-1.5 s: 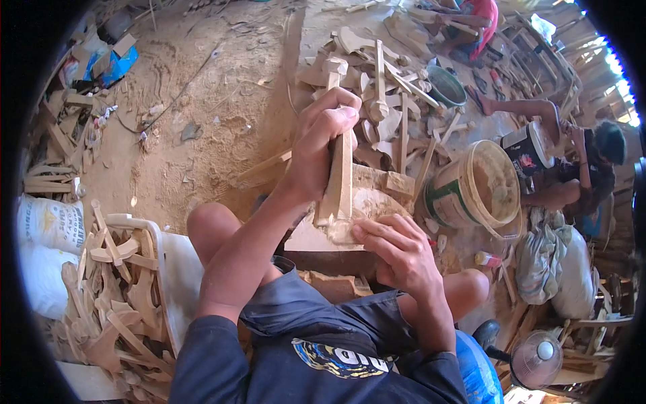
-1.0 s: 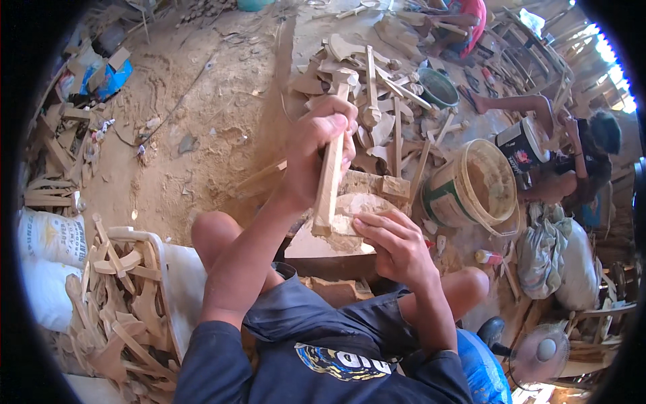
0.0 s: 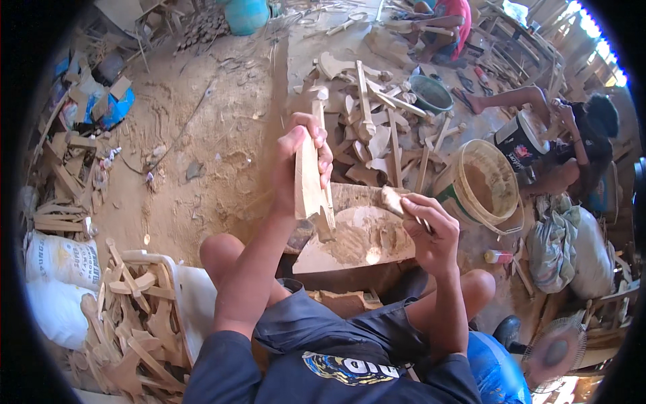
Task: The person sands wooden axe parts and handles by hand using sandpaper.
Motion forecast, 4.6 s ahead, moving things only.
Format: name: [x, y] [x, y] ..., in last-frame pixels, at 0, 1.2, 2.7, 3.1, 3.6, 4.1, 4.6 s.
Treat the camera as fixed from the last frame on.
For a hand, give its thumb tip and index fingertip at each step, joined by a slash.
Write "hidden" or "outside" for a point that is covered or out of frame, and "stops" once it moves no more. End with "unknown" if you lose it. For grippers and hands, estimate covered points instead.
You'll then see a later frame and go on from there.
wooden toy axe with knobbed handle: [313, 177] [401, 204] [329, 203] [336, 202] [345, 204] [349, 205] [356, 204]
small flat hand sanding tool: [398, 204] [441, 213] [367, 191] [371, 189] [381, 191] [373, 205] [382, 189]
left hand: [288, 128]/[313, 135] [395, 231]/[405, 191] [332, 187]/[338, 164] [336, 199]/[354, 172] [342, 205]/[365, 175] [351, 206]/[365, 181] [344, 207]/[367, 178]
right hand: [404, 222]/[404, 202] [424, 202]/[435, 194] [370, 207]/[371, 189] [374, 200]/[372, 190] [396, 206]/[391, 195] [392, 226]/[383, 208] [394, 203]/[391, 198]

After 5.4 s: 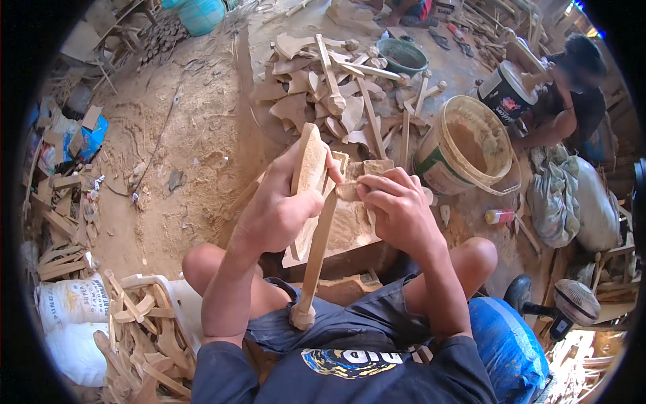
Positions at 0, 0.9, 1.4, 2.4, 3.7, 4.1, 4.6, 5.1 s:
wooden toy axe with knobbed handle: [319, 197] [322, 196] [306, 189] [301, 167] [468, 152] [481, 155] [492, 157] [498, 126]
small flat hand sanding tool: [350, 190] [364, 172] [412, 157] [365, 208] [499, 167] [507, 171] [517, 174] [512, 175]
left hand: [311, 200]/[332, 166] [300, 203]/[325, 158] [242, 198]/[274, 138] [183, 106]/[223, 83] [295, 268]/[295, 262] [291, 309]/[286, 303] [300, 286]/[299, 278] [292, 300]/[293, 298]
right hand: [377, 205]/[365, 196] [381, 192]/[375, 180] [408, 181]/[410, 163] [348, 236]/[342, 235] [478, 163]/[454, 159] [486, 167]/[461, 161] [500, 169]/[473, 163] [490, 175]/[465, 177]

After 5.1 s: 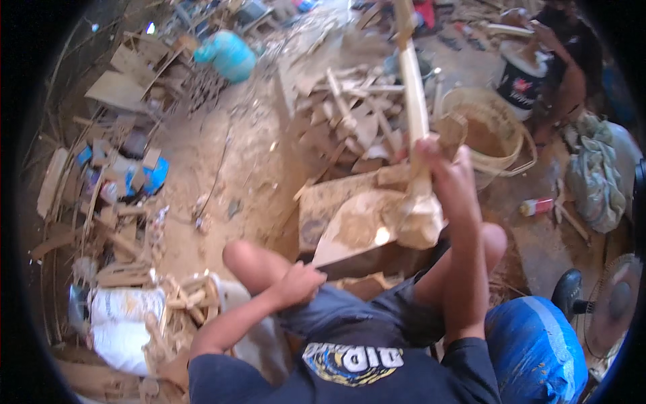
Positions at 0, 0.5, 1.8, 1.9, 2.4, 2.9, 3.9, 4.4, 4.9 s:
wooden toy axe with knobbed handle: [414, 96] [382, 68] [405, 70] [379, 90] [312, 144] [268, 175] [217, 145] stops
small flat hand sanding tool: [451, 134] [437, 148] [393, 179] [377, 185] [383, 176] [394, 150] [323, 195] [318, 199] [317, 200]
left hand: [315, 293]/[316, 290] [320, 281]/[323, 278] [378, 221]/[371, 201] [364, 208]/[370, 203] [334, 202]/[348, 215] [289, 196]/[285, 205] [271, 153]/[262, 148] [271, 159]/[260, 151] [269, 160]/[258, 152]
right hand: [418, 140]/[405, 151] [407, 167]/[384, 151] [368, 202]/[356, 177] [361, 203]/[348, 183] [359, 189]/[357, 176] [382, 175]/[375, 152] [340, 216]/[326, 195] [339, 218]/[322, 199] [335, 217]/[322, 202]

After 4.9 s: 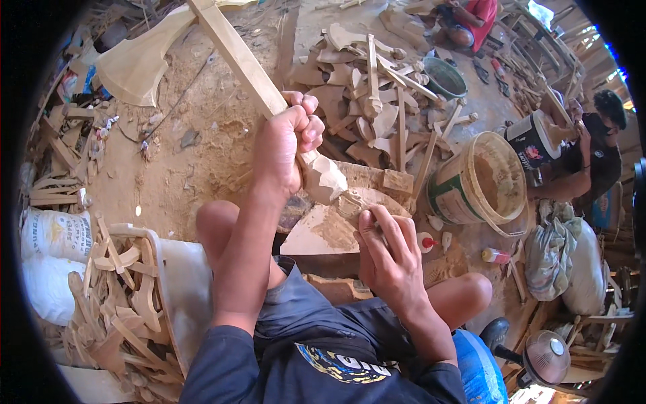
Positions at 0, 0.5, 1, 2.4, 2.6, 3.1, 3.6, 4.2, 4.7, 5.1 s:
wooden toy axe with knobbed handle: [234, 56] [223, 92] [225, 75] [342, 72] [367, 91] [374, 76] hidden hidden hidden hidden
small flat hand sanding tool: [354, 207] [442, 194] [445, 189] [453, 189] [466, 190] [486, 182] [496, 187] [490, 180] [490, 187] [487, 189]
wooden toy axe with knobbed handle: hidden hidden hidden hidden hidden hidden [112, 376] [125, 340] [117, 342] [70, 359]
left hand: [307, 122]/[296, 101] [262, 90]/[254, 100] [258, 92]/[249, 112] [318, 125]/[307, 129] [316, 129]/[307, 134] [345, 93]/[351, 72] [204, 175]/[207, 177] [141, 334]/[144, 340] [137, 344]/[122, 344] [69, 322]/[72, 313]
right hand: [368, 236]/[366, 216] [446, 215]/[450, 201] [447, 210]/[453, 197] [454, 209]/[459, 195] [465, 208]/[471, 195] [484, 204]/[492, 191] [491, 204]/[497, 193] [487, 191]/[493, 180] [485, 207]/[493, 194] [484, 209]/[492, 195]

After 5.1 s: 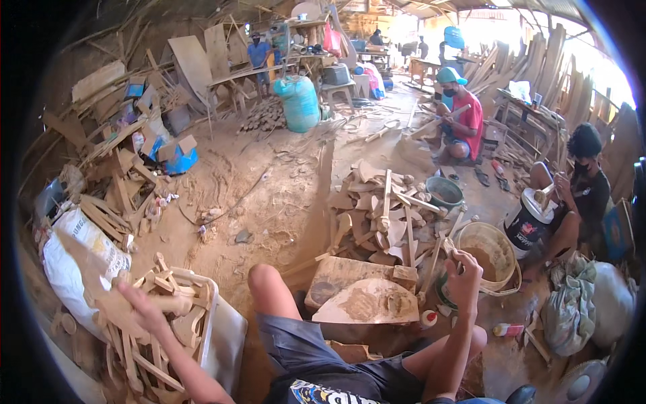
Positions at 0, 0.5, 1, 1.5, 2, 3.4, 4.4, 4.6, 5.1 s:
small flat hand sanding tool: [451, 249] [453, 245] [436, 242] [403, 252] [398, 256] [397, 249] [407, 247] [414, 243] [413, 243]
wooden toy axe with knobbed handle: [116, 293] [321, 183] [370, 211] [381, 232] [386, 244] [382, 233] [387, 234] stops
left hand: [127, 282]/[130, 283] [310, 188]/[313, 192] [358, 222]/[366, 238] [369, 255]/[380, 242] [381, 263]/[391, 256] [373, 244]/[382, 242] [376, 246]/[383, 244] [377, 250]/[380, 245] [379, 251]/[381, 245]
right hand: [453, 263]/[456, 253] [452, 260]/[457, 251] [438, 256]/[441, 248] [402, 260]/[408, 254] [395, 261]/[400, 260] [405, 263]/[405, 256] [416, 269]/[418, 252] [420, 266]/[422, 250] [417, 262]/[419, 251]

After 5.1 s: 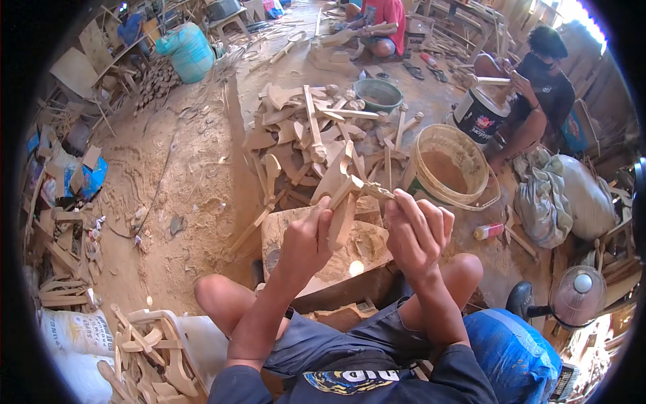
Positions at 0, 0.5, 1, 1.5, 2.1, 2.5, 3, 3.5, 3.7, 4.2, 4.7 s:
small flat hand sanding tool: [378, 192] [377, 206] [388, 205] [393, 207] [383, 206] [384, 203] [410, 165] [371, 219] [360, 219] [360, 235] [322, 252]
wooden toy axe with knobbed handle: [340, 200] [344, 202] [344, 204] [346, 206] [345, 207] [345, 206] [333, 217] [312, 215] [310, 218] [302, 208] [271, 223]
left hand: [329, 213]/[328, 199] [332, 217]/[332, 203] [333, 220]/[331, 207] [335, 222]/[333, 209] [335, 217]/[337, 207] [337, 222]/[335, 209] [335, 219]/[339, 208] [312, 219]/[319, 217] [305, 201]/[308, 202] [278, 177]/[286, 181] [251, 178]/[264, 179]
right hand: [391, 217]/[391, 203] [391, 214]/[397, 211] [404, 212]/[408, 221] [406, 217]/[409, 223] [395, 219]/[396, 226] [399, 218]/[397, 225] [414, 188]/[416, 181] [355, 238]/[358, 216] [349, 231]/[357, 216] [340, 242]/[343, 233] [326, 271]/[311, 241]

